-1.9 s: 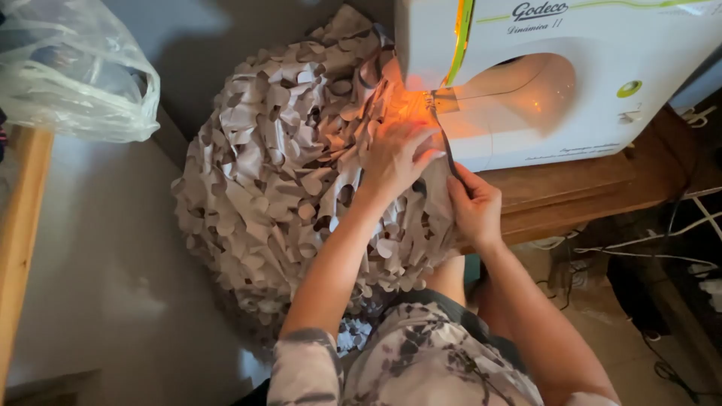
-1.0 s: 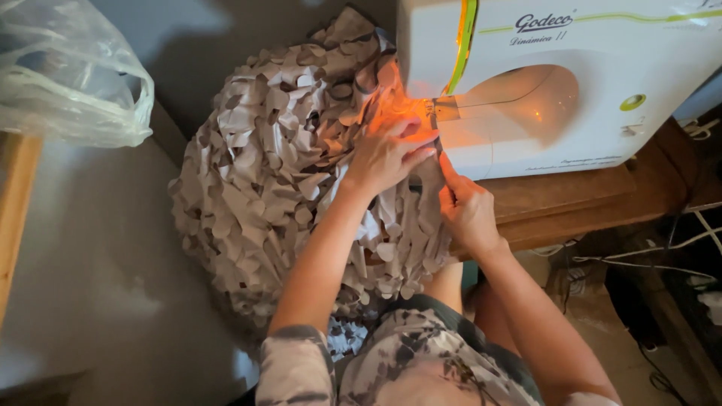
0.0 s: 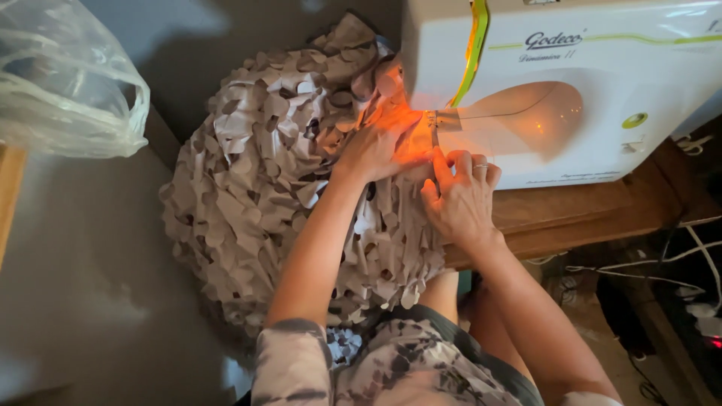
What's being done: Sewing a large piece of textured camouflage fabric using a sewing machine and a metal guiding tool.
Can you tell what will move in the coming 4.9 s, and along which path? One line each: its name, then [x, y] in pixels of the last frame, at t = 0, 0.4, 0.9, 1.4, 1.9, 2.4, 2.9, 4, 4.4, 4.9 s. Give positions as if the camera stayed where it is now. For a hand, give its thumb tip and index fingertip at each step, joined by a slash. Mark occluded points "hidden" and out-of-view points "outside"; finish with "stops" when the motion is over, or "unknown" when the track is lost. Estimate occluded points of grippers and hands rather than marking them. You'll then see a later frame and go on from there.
dark gray binding ribbon: [435, 140] [435, 137] [434, 135] [437, 142] [447, 184] [476, 229] [482, 277] [458, 191] [456, 186] [453, 205]
left hand: [436, 160]/[413, 134] [431, 151]/[416, 123] [432, 155]/[420, 113] [427, 145]/[402, 118] [436, 191]/[422, 198] [427, 260]/[419, 237] [438, 285]/[431, 293] [451, 224]/[459, 216] [471, 184]/[475, 187] [469, 211]/[480, 221]
right hand: [428, 181]/[436, 148] [430, 171]/[438, 142] [432, 160]/[433, 131] [433, 150]/[433, 135] [444, 201]/[447, 205] [468, 269]/[461, 252] [483, 359]/[467, 331] [463, 203]/[469, 194] [468, 220]/[464, 215] [447, 170]/[452, 185]

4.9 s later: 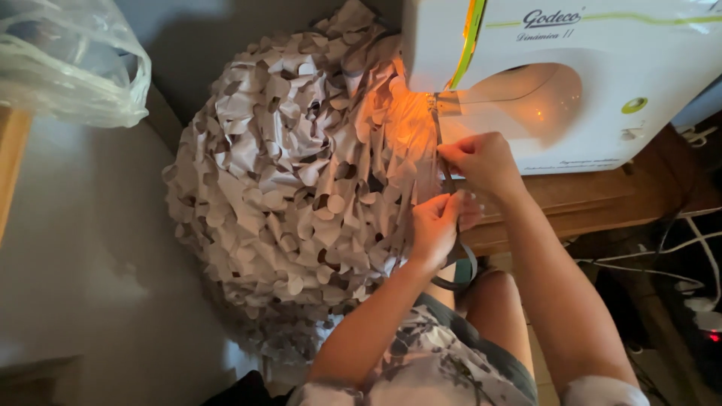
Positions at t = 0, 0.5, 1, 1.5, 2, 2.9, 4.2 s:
dark gray binding ribbon: [450, 186] [452, 212] [451, 222] [458, 224] [465, 224] [458, 212] [449, 184]
left hand: [465, 192]/[475, 202] [460, 241]/[462, 260] [468, 261]/[461, 275] [435, 242]/[436, 240] [440, 216]/[422, 216] [440, 208]/[435, 214] [445, 230]/[449, 222]
right hand: [445, 152]/[449, 167] [444, 213]/[447, 209] [453, 241]/[454, 233] [458, 241]/[462, 230] [467, 238]/[467, 229] [465, 225]/[463, 217] [453, 200]/[452, 178]

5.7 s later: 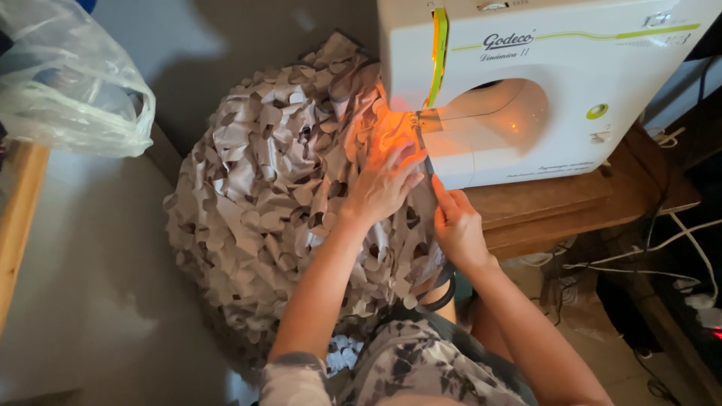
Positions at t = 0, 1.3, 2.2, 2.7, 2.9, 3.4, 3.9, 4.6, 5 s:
dark gray binding ribbon: [431, 173] [417, 150] [413, 142] [412, 136] [412, 136] [410, 133] [423, 165] [433, 195] [440, 200]
left hand: [421, 178]/[422, 158] [330, 133]/[322, 139] [333, 104]/[323, 113] [329, 101]/[322, 111] [332, 99]/[324, 106] [331, 96]/[323, 102] [334, 98]/[324, 102] [435, 231]/[410, 217] [422, 225]/[421, 223]
right hand: [442, 205]/[435, 181] [426, 198]/[415, 162] [408, 181]/[414, 151] [402, 173]/[412, 145] [401, 171]/[411, 144] [397, 165]/[410, 140] [421, 169]/[424, 155] [429, 203]/[433, 192] [438, 207]/[442, 198]

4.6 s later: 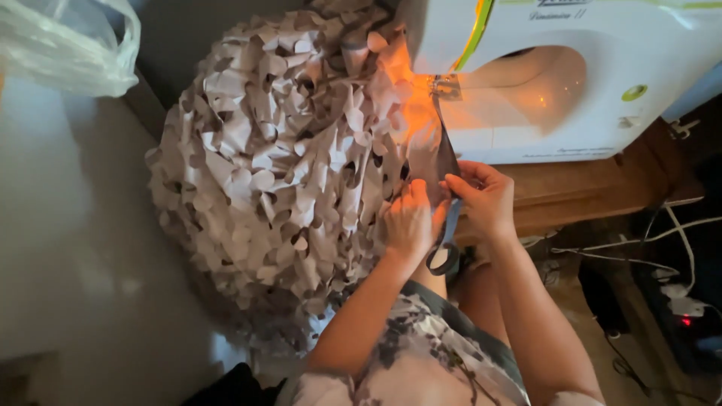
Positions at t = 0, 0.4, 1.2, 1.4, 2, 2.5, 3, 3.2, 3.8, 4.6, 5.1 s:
dark gray binding ribbon: [450, 169] [457, 175] [452, 166] [452, 160] [449, 150] [446, 143] [446, 138] [447, 134] [442, 129] [438, 117] [434, 109]
left hand: [446, 207]/[422, 191] [437, 201]/[436, 199] [448, 193]/[459, 182] [426, 161]/[454, 139] [423, 155]/[451, 133] [439, 147]/[436, 129] [340, 152]/[335, 151] [306, 90]/[305, 88] [307, 57]/[301, 56] [296, 42]/[300, 39] [296, 41]/[301, 41]
right hand: [445, 178]/[451, 166] [455, 182]/[459, 173] [451, 184]/[455, 170] [458, 187]/[457, 167] [458, 189]/[453, 165] [454, 184]/[449, 158] [451, 180]/[446, 151] [452, 177]/[446, 148] [440, 174]/[441, 144] [438, 162]/[437, 126] [418, 144]/[433, 129]

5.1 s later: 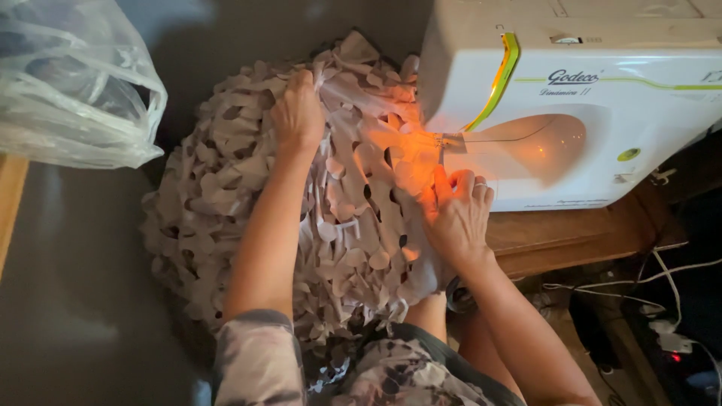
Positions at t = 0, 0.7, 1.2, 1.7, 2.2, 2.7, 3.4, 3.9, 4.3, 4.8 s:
beige cut-leaf camouflage fabric: [296, 203] [292, 201] [291, 200] [294, 199] [299, 205] [300, 211] [315, 229] [314, 224] [310, 222] [306, 223]
dark gray binding ribbon: [441, 158] [437, 153] [436, 151] [439, 153] [453, 196] [458, 210] [461, 207] [457, 202] [456, 195] [450, 191]
left hand: [306, 88]/[310, 88] [311, 71]/[315, 70] [308, 72]/[313, 73] [312, 81]/[313, 79] [369, 121]/[346, 89] [445, 248]/[431, 244] [445, 237]/[437, 249] [458, 249]/[461, 251] [434, 188]/[448, 160] [448, 192]/[452, 179]
right hand: [425, 191]/[440, 176] [425, 184]/[433, 154] [427, 179]/[435, 155] [443, 182]/[438, 158] [451, 207]/[457, 197] [457, 215]/[460, 207] [467, 214]/[466, 203] [455, 216]/[455, 204] [459, 218]/[459, 203] [451, 227]/[452, 204]

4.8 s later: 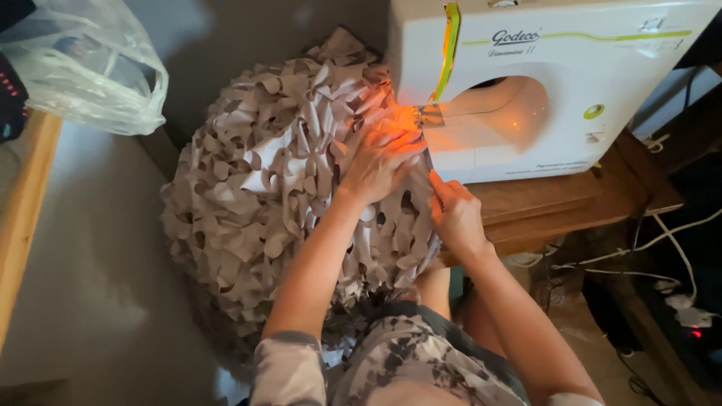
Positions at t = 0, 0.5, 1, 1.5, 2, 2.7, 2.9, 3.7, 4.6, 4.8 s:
beige cut-leaf camouflage fabric: [297, 196] [297, 192] [298, 190] [296, 189] [293, 188] [293, 183] [294, 179] [296, 175] [296, 194] [295, 198]
dark gray binding ribbon: [430, 164] [430, 161] [428, 153] [425, 147] [422, 144] [421, 136] [422, 132] [418, 122] [440, 171] [443, 172]
left hand: [419, 158]/[424, 147] [419, 153]/[420, 145] [417, 158]/[406, 121] [429, 157]/[405, 114] [427, 146]/[409, 115] [432, 133]/[409, 104] [425, 121]/[404, 103] [413, 145]/[395, 123] [432, 218]/[414, 211] [412, 218]/[408, 222]
right hand: [433, 197]/[432, 175] [440, 193]/[436, 172] [440, 188]/[432, 166] [434, 182]/[425, 163] [424, 172]/[422, 156] [427, 162]/[421, 145] [426, 163]/[421, 148] [414, 144]/[414, 127] [442, 181]/[446, 176] [445, 179]/[447, 173]

